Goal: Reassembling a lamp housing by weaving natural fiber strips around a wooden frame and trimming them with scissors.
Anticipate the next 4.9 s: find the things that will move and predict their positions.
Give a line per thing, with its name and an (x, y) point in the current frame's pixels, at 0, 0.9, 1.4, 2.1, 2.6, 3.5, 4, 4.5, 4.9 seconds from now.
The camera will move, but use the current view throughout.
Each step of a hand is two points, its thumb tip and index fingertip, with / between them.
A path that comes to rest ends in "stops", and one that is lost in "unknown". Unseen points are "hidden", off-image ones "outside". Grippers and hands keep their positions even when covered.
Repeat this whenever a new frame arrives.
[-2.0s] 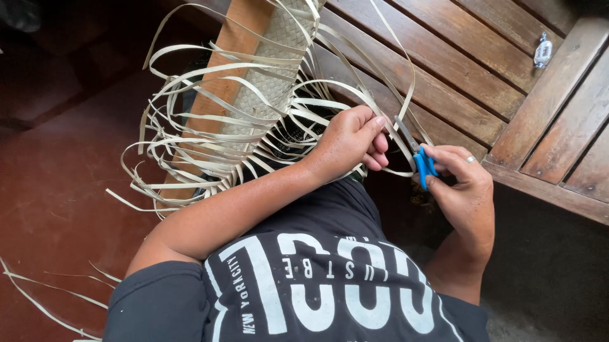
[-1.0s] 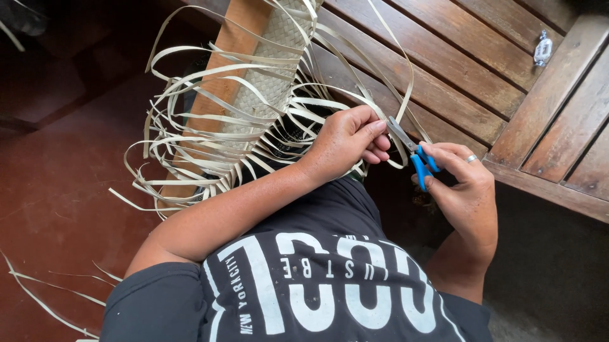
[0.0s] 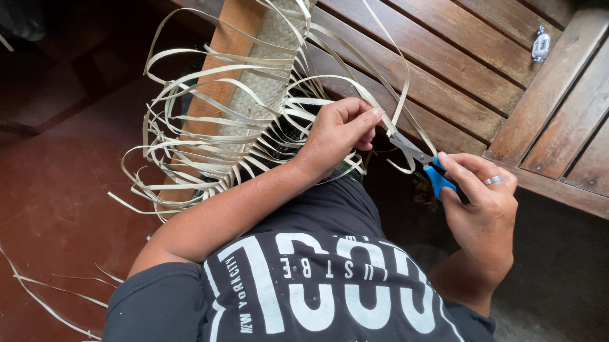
blue-handled scissors: (428, 164) (445, 132) (443, 142) (440, 143) (425, 149) (399, 182) (422, 172) (409, 152) (408, 153)
left hand: (379, 111)/(378, 127) (383, 145)/(379, 150) (393, 130)/(385, 144) (376, 186)/(374, 195) (373, 116)/(376, 124) (379, 105)/(379, 115) (380, 108)/(379, 117) (377, 116)/(376, 127) (374, 119)/(374, 131)
right hand: (452, 187)/(442, 160) (412, 154)/(448, 126) (412, 167)/(446, 141) (412, 161)/(443, 138) (404, 167)/(432, 136) (398, 215)/(396, 176) (406, 198)/(432, 164) (413, 170)/(422, 144) (413, 166)/(418, 145)

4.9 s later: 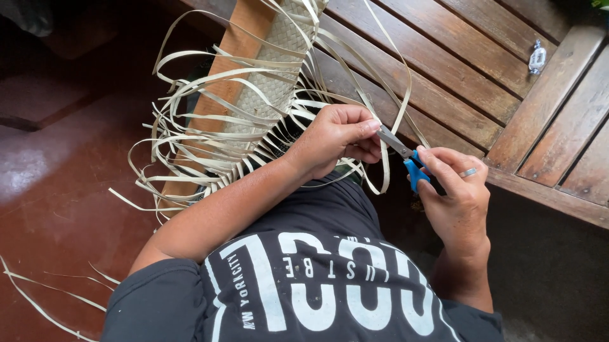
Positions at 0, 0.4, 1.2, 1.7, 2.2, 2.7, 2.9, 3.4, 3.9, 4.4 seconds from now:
blue-handled scissors: (410, 158) (426, 172) (478, 96) (471, 93) (467, 92) stops
wooden frame with woven fiber strips: (247, 97) (246, 98) (242, 71) (242, 71) (223, 79) (224, 74) (216, 60) (232, 61) (234, 42) (225, 42)
left hand: (379, 124)/(379, 135) (380, 125)/(379, 139) (386, 195)/(385, 194) (242, 131)/(258, 120) (207, 109)/(193, 81) (168, 107)/(145, 69) (222, 124)/(222, 122) (303, 131)/(281, 92) (255, 75)/(237, 94) (250, 78)/(250, 50)
right hand: (415, 171)/(420, 150) (442, 179)/(435, 164) (479, 111)/(489, 111) (468, 108)/(474, 89) (308, 113)/(321, 102) (308, 134)/(314, 109) (326, 103)/(333, 88) (323, 131)/(325, 78) (276, 95)/(274, 82) (254, 75)/(256, 73)

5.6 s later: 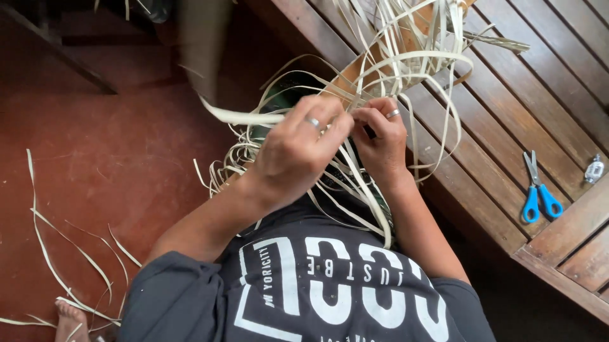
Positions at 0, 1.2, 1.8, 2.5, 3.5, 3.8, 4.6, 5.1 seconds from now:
wooden frame with woven fiber strips: (357, 90) (355, 93) (359, 95) (361, 95) (368, 92) (371, 90) (379, 93) (380, 90)
left hand: (339, 117)/(348, 118) (333, 124)/(326, 128) (343, 141)/(340, 142) (342, 136)/(335, 143) (351, 135)/(344, 138) (345, 127)/(346, 128) (351, 132)/(346, 133) (353, 128)/(352, 136)
right hand: (355, 116)/(354, 113) (356, 117)/(354, 115) (350, 137)/(353, 126) (384, 143)/(381, 139) (372, 132)/(364, 130) (360, 138)/(367, 126) (412, 139)/(408, 151) (396, 134)/(395, 135)

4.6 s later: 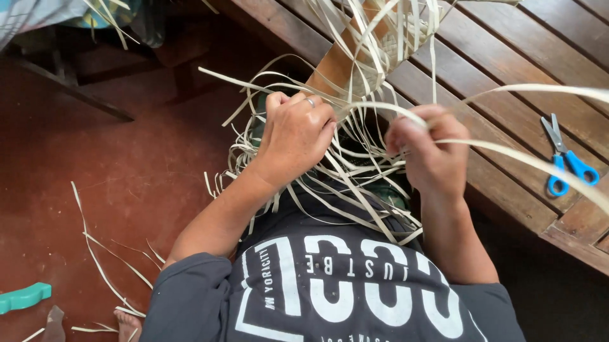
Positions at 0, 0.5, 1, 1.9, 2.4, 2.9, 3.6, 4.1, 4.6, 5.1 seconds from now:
left hand: (333, 126)/(328, 128) (332, 122)/(332, 131) (339, 124)/(340, 123) (345, 124)/(336, 123) (335, 124)/(339, 127) (340, 119)/(347, 125) (324, 132)/(333, 128) (313, 132)/(312, 137) (340, 137)/(324, 108) (350, 127)/(339, 117)
right hand: (391, 125)/(390, 139) (379, 121)/(378, 123) (358, 116)/(363, 111) (348, 139)/(348, 133) (427, 109)/(424, 108) (390, 158)/(370, 131) (343, 130)/(344, 96) (343, 126)/(344, 92) (355, 93)/(361, 55) (364, 109)/(368, 109)

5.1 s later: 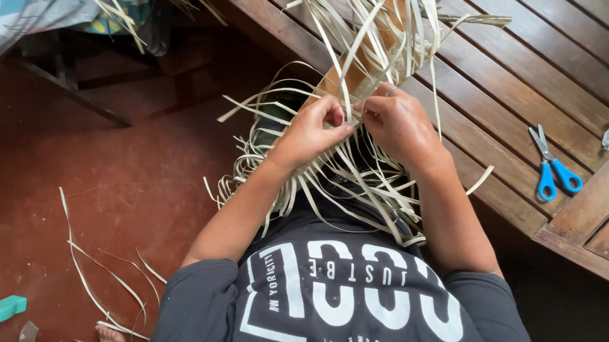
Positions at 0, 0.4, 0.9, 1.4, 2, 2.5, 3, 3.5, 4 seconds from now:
left hand: (352, 133)/(341, 123) (350, 142)/(339, 141) (349, 132)/(349, 105) (353, 133)/(333, 139) (328, 106)/(329, 113) (156, 19)/(139, 9) (330, 131)/(331, 136) (319, 122)/(326, 132) (328, 123)/(315, 122)
right hand: (364, 117)/(367, 117) (354, 116)/(366, 121) (353, 122)/(354, 118) (349, 118)/(345, 119) (347, 116)/(347, 119) (352, 123)/(348, 126) (345, 124)/(343, 124) (337, 90)/(344, 63) (365, 82)/(386, 66)

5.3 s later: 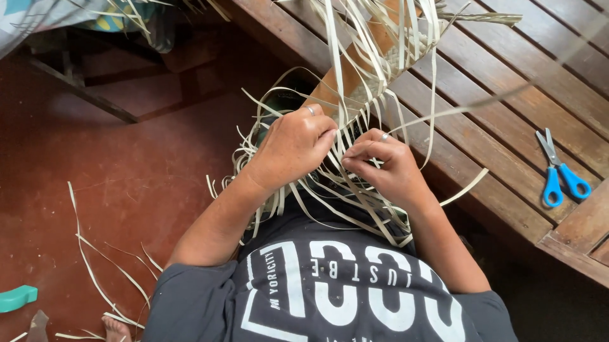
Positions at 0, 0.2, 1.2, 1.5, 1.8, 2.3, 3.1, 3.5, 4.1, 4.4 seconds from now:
wooden frame with woven fiber strips: (347, 90) (346, 90) (348, 90) (349, 90) (350, 86) (350, 85) (355, 85) (352, 88) (358, 81) (357, 80)
left hand: (333, 129)/(329, 137) (337, 132)/(331, 139) (329, 125)/(331, 127) (339, 126)/(336, 136) (344, 125)/(346, 120) (338, 124)/(339, 123) (339, 115)/(335, 120) (347, 121)/(342, 124) (352, 123)/(348, 125) (353, 123)/(345, 125)
right hand: (344, 164)/(346, 157) (347, 171)/(348, 166) (345, 146)/(360, 147) (362, 124)/(389, 123) (356, 138)/(358, 123) (359, 144)/(374, 152) (350, 139)/(347, 135) (385, 122)/(398, 112) (353, 153)/(355, 145) (370, 141)/(373, 135)

